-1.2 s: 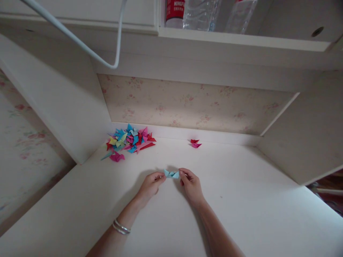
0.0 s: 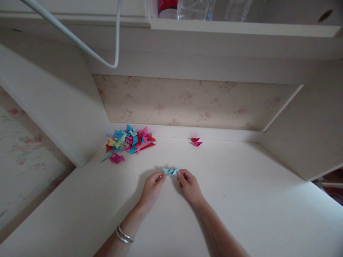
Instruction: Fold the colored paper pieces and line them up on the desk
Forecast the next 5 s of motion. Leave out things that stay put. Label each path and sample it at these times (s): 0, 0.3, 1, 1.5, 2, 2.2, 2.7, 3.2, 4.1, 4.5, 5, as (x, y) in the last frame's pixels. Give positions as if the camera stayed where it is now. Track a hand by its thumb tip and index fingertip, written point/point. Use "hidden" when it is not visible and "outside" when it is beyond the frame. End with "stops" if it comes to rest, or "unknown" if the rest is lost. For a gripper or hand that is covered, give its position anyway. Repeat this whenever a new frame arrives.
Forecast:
light blue paper crane: (171, 171) (170, 171) (171, 172) (172, 171) (171, 172) (171, 171) (170, 172) (171, 173) (173, 174) (183, 163) (198, 149)
left hand: (167, 174)/(167, 175) (166, 173)/(166, 175) (166, 174)/(167, 176) (167, 174)/(167, 175) (166, 173)/(167, 175) (166, 173)/(167, 176) (165, 174)/(166, 177) (166, 174)/(168, 177) (168, 176)/(170, 178) (167, 176)/(169, 179) (168, 177)/(170, 182)
right hand: (178, 172)/(176, 178) (177, 173)/(176, 178) (178, 174)/(176, 179) (178, 173)/(177, 179) (177, 174)/(176, 178) (177, 174)/(176, 179) (177, 174)/(176, 178) (179, 172)/(176, 177) (181, 170)/(177, 176) (190, 160)/(187, 163) (202, 147)/(200, 150)

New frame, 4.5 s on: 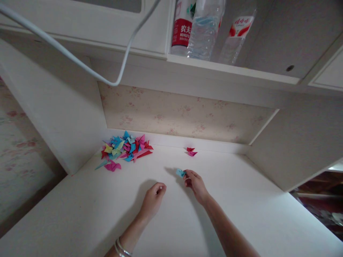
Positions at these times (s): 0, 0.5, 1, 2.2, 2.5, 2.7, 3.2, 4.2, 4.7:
light blue paper crane: (181, 173) (194, 159) stops
pink paper crane: (112, 166) (112, 166) (112, 166) (112, 166) (112, 166) (112, 166) (119, 167) (183, 190) (183, 190)
left hand: (165, 186)/(167, 189) (166, 187)/(167, 192) (166, 186)/(167, 192) (164, 186)/(165, 190) (129, 173)/(128, 173) (115, 167)/(111, 167) (120, 167)/(120, 169) (182, 188)/(182, 188) (180, 187)/(182, 189)
right hand: (187, 170)/(184, 173) (197, 157)/(195, 161) (196, 155)/(195, 156) (184, 189)/(180, 190) (186, 187)/(182, 190) (186, 187)/(182, 189) (185, 188)/(180, 191) (190, 187)/(184, 188) (189, 187)/(183, 189)

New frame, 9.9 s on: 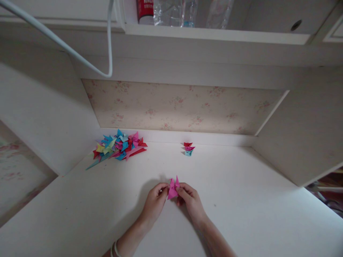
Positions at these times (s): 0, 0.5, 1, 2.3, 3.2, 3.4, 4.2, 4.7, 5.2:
pink paper crane: (173, 188) (169, 183) hidden (190, 161) stops
right hand: (177, 186)/(173, 190) (182, 181)/(176, 182) (185, 180)/(176, 187) (180, 181)/(176, 190) (180, 183)/(177, 189) (176, 184)/(174, 191) stops

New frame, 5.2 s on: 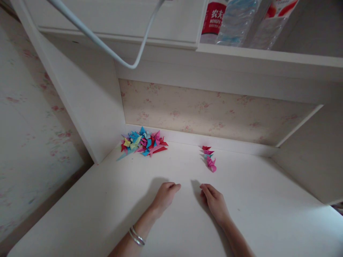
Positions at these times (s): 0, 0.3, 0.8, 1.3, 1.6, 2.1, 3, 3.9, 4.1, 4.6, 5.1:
pink paper crane: (156, 137) (156, 137) (156, 137) (156, 137) (155, 137) (176, 154) (186, 189) (183, 190) (184, 193) (186, 187) (186, 187)
left hand: (180, 185)/(174, 194) (180, 185)/(173, 193) (180, 186)/(172, 194) (180, 187)/(172, 194) (179, 187)/(171, 193) (180, 183)/(173, 191) (188, 192)/(186, 190) (184, 193)/(183, 189) (185, 194)/(183, 192) (182, 182)/(182, 180) (185, 189)/(186, 186)
right hand: (202, 185)/(199, 191) (201, 186)/(198, 191) (175, 160)/(174, 162) (153, 140)/(155, 136) (154, 140)/(156, 139) (177, 153)/(178, 148) (192, 186)/(191, 193) (192, 189)/(187, 186) (190, 192)/(188, 194) (193, 185)/(191, 188) (193, 184)/(189, 186)

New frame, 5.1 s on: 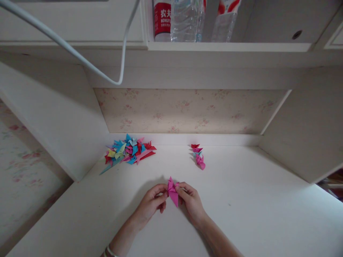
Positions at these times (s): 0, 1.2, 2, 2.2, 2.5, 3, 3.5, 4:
pink paper crane: (173, 191) (173, 192) (204, 177) stops
right hand: (177, 187)/(175, 190) (177, 186)/(175, 192) (208, 177)/(204, 175) (210, 176)/(206, 174) (210, 177)/(206, 173) (211, 175)/(206, 173) (211, 176)/(206, 172) (213, 176)/(210, 172)

